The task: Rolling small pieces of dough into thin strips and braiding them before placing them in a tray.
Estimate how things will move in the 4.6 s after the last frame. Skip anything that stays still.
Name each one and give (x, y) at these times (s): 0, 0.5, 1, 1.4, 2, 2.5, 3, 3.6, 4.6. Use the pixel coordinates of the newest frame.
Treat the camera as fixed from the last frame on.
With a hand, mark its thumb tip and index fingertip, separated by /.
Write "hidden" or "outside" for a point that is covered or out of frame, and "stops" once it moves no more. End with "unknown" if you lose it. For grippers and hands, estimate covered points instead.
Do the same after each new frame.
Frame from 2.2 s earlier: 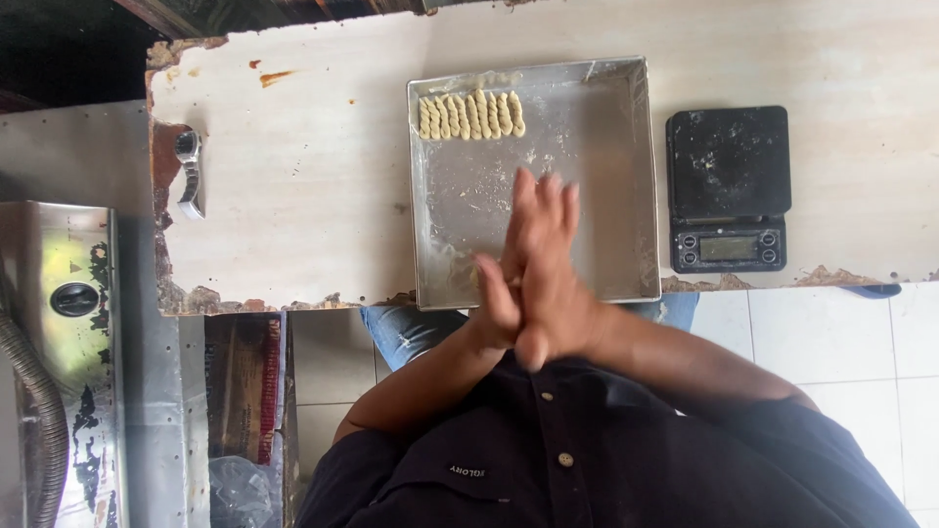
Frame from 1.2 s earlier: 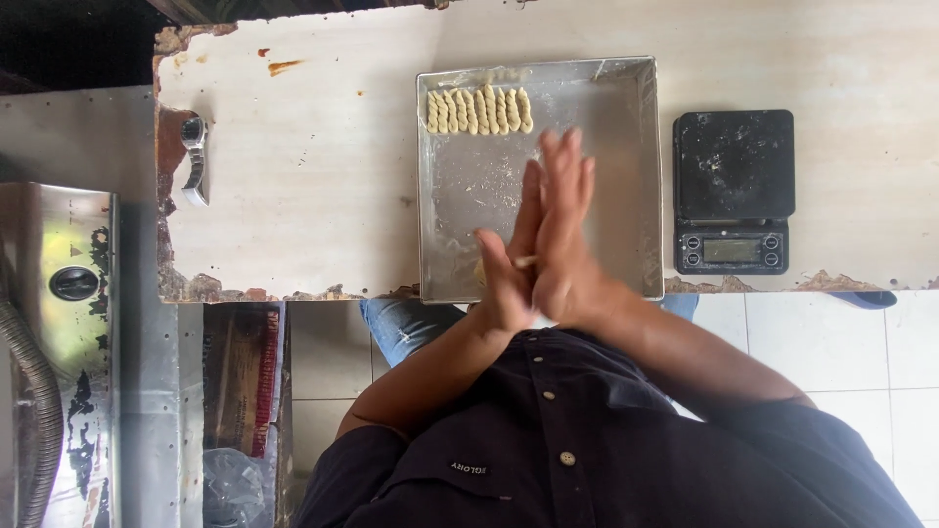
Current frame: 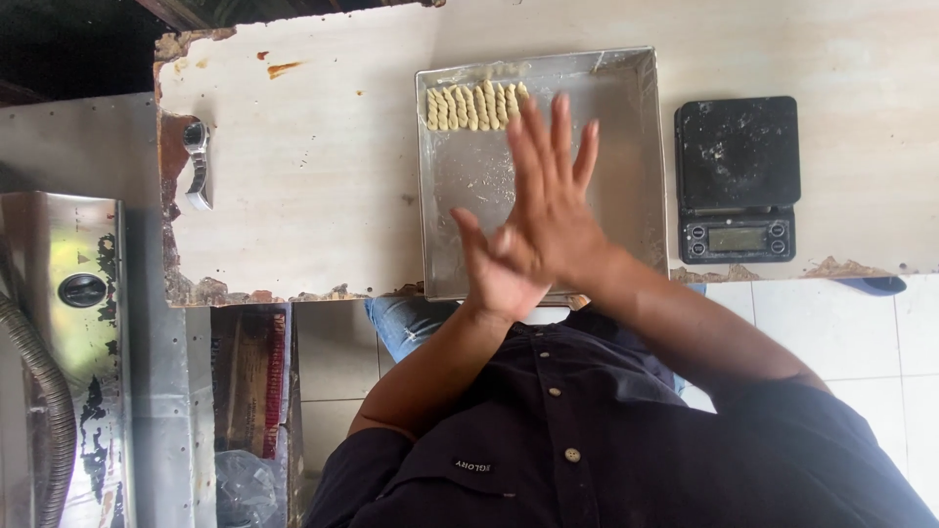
thin braided dough strip: hidden (524, 206) (539, 205) (545, 200) (558, 182) (549, 192) (547, 206) (557, 199) (543, 200)
left hand: (453, 204)/(552, 163) (436, 196)/(535, 140) (519, 211)/(535, 196) (553, 209)/(557, 190) (562, 166)/(564, 164) (553, 162)/(553, 165) (549, 185)/(549, 172) (550, 180)/(540, 176) (534, 171)/(521, 173)
right hand: (491, 237)/(516, 119) (533, 229)/(532, 184) (559, 192)/(548, 184) (566, 203)/(551, 180) (529, 209)/(570, 182) (546, 192)/(559, 191) (553, 195)/(557, 187) (550, 203)/(562, 192) (565, 192)/(563, 197)

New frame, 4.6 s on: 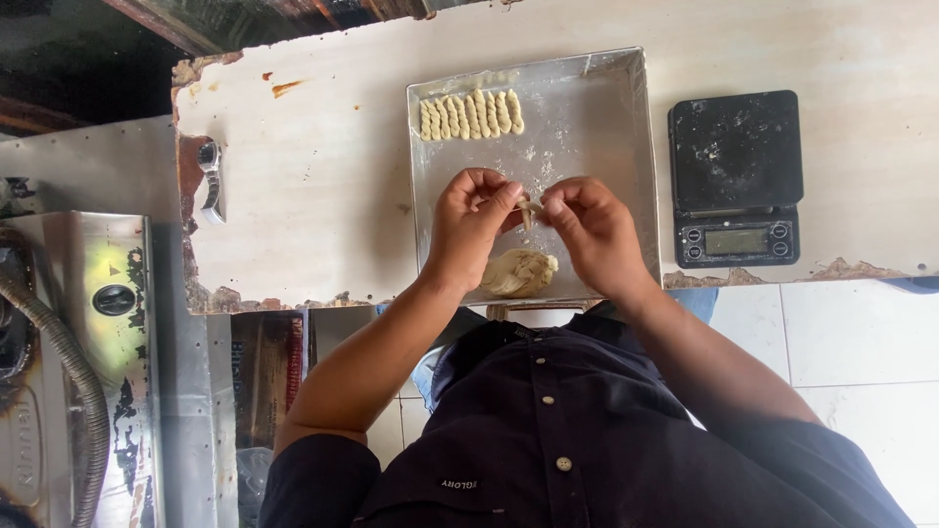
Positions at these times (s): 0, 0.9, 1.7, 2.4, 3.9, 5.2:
thin braided dough strip: (528, 211) (525, 206) (534, 115) stops
left hand: (516, 183)/(506, 185) (514, 186)/(508, 191) (532, 126)/(526, 126) (510, 172)/(505, 157) (517, 117)/(530, 106) (429, 174)/(442, 139)
right hand: (549, 203)/(549, 207) (531, 223)/(526, 212) (540, 99)/(537, 85) (548, 121)/(533, 101) (550, 125)/(557, 118) (542, 127)/(541, 123)

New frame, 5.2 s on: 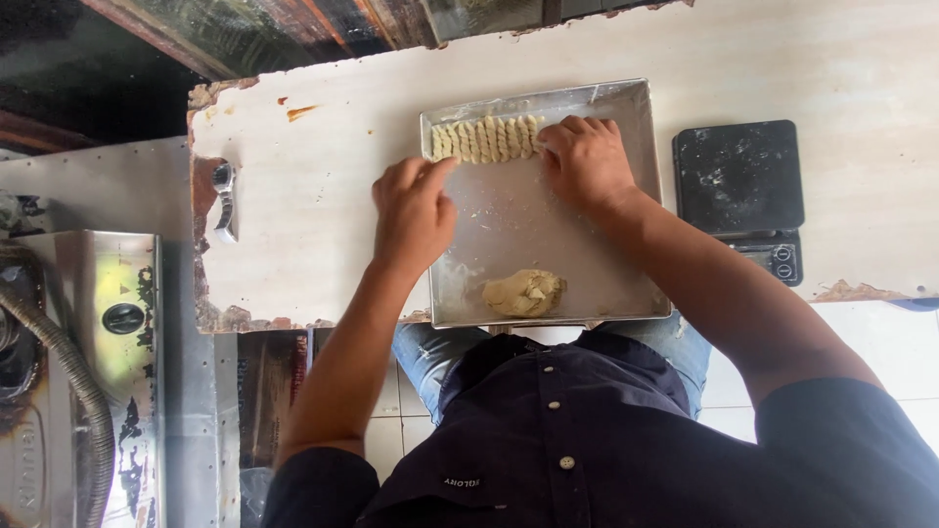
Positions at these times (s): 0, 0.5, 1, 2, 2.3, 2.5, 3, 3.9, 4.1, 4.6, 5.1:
left hand: (439, 196)/(453, 163) (402, 247)/(407, 225) (409, 243)/(410, 226) (414, 246)/(411, 230) (415, 244)/(411, 230) (415, 244)/(411, 230) (415, 246)/(411, 230) (531, 305)/(530, 264) (547, 312)/(537, 275) (551, 302)/(540, 266) (545, 302)/(543, 268)
right hand: (548, 151)/(548, 147) (533, 150)/(528, 144) (514, 146)/(507, 147) (492, 154)/(484, 158) (483, 159)/(475, 159) (479, 153)/(467, 153) (463, 157)/(455, 151) (556, 306)/(546, 279) (552, 297)/(557, 289) (573, 264)/(568, 254) (571, 273)/(561, 264)

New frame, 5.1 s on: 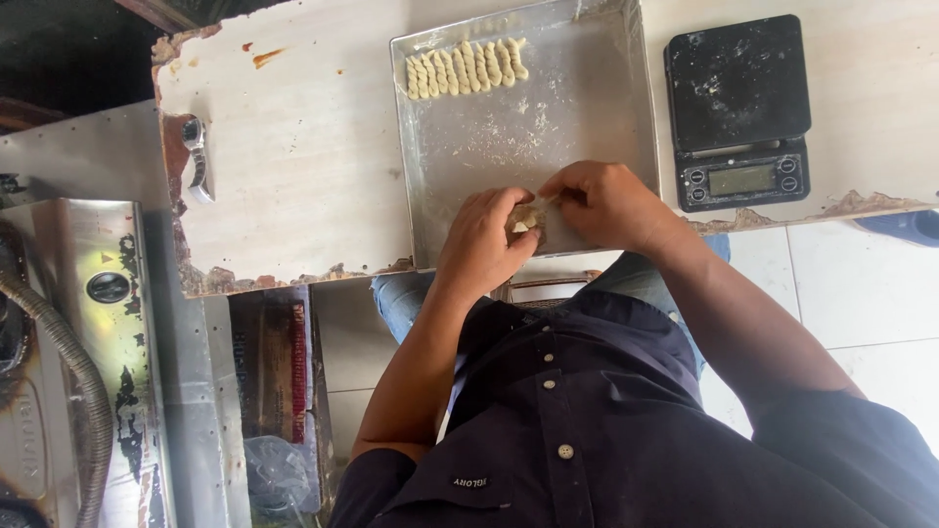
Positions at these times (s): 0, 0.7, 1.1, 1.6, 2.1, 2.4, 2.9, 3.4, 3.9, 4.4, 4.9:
small pale dough piece: (546, 201) (550, 190) (549, 207) (569, 159) (555, 178) (569, 169) (553, 192) (542, 207) (544, 192) (550, 165) (544, 154)
left hand: (534, 236)/(529, 199) (532, 233)/(523, 191) (531, 235)/(524, 197) (528, 231)/(523, 195) (527, 230)/(521, 194) (529, 229)/(523, 194) (525, 226)/(522, 196) (516, 220)/(521, 189) (518, 218)/(520, 191) (545, 189)/(530, 151) (533, 159)/(537, 146)
right hand: (560, 202)/(549, 195) (563, 188)/(552, 181) (551, 233)/(543, 199) (570, 173)/(571, 145) (566, 184)/(557, 176) (562, 190)/(563, 167) (553, 209)/(545, 187) (546, 218)/(537, 205) (550, 194)/(540, 184) (567, 174)/(553, 158) (546, 159)/(547, 143)

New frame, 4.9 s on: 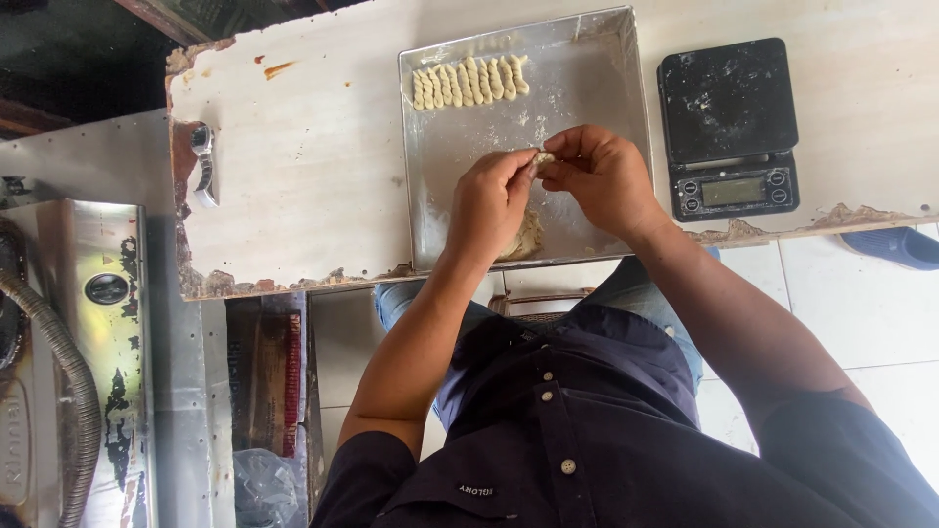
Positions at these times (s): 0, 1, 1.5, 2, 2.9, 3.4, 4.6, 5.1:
small pale dough piece: (543, 163) (541, 197) (536, 197) (544, 200) (541, 184) (539, 185) stops
left hand: (532, 166)/(536, 154) (551, 201)/(545, 185) (534, 202)/(540, 192) (541, 200)/(542, 189) (540, 197)/(542, 186) stops
right hand: (545, 167)/(546, 153) (549, 197)/(549, 191) (545, 205)/(550, 199) (550, 204)/(552, 195) (546, 188)/(545, 175) (546, 193)/(544, 177) (549, 186)/(543, 179) (546, 193)/(544, 185)

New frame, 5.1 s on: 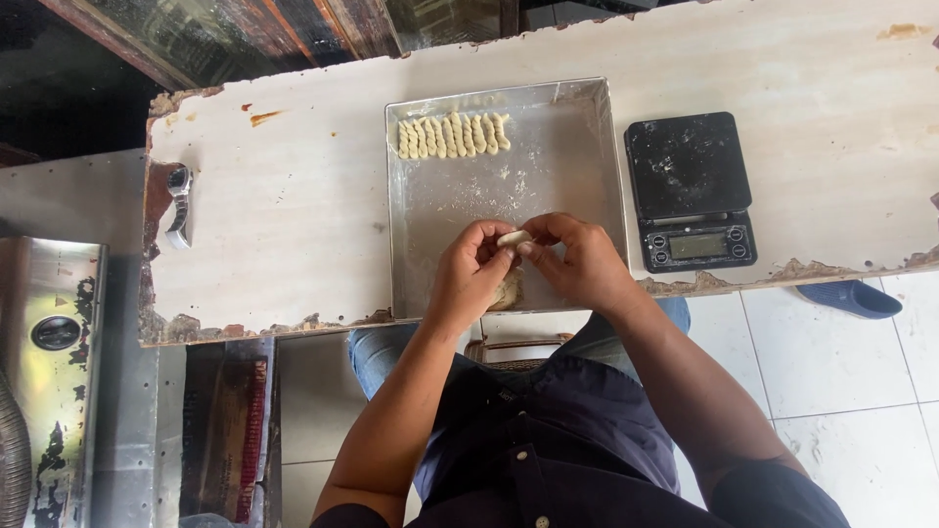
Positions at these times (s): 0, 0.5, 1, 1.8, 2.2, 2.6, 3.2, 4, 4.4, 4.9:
left hand: (513, 251)/(516, 234) (513, 252)/(513, 241) (515, 254)/(515, 237) (516, 242)/(517, 226) (513, 238)/(511, 220) (509, 233)/(513, 223) (500, 232)/(502, 223) (506, 239)/(504, 227) (511, 241)/(511, 230) (511, 246)/(507, 231)
right hand: (525, 245)/(523, 237) (525, 243)/(522, 237) (530, 237)/(526, 236) (525, 244)/(521, 230) (523, 243)/(517, 218) (515, 223)/(510, 214) (509, 236)/(508, 218) (515, 248)/(511, 235) (517, 245)/(513, 230) (520, 235)/(520, 225)

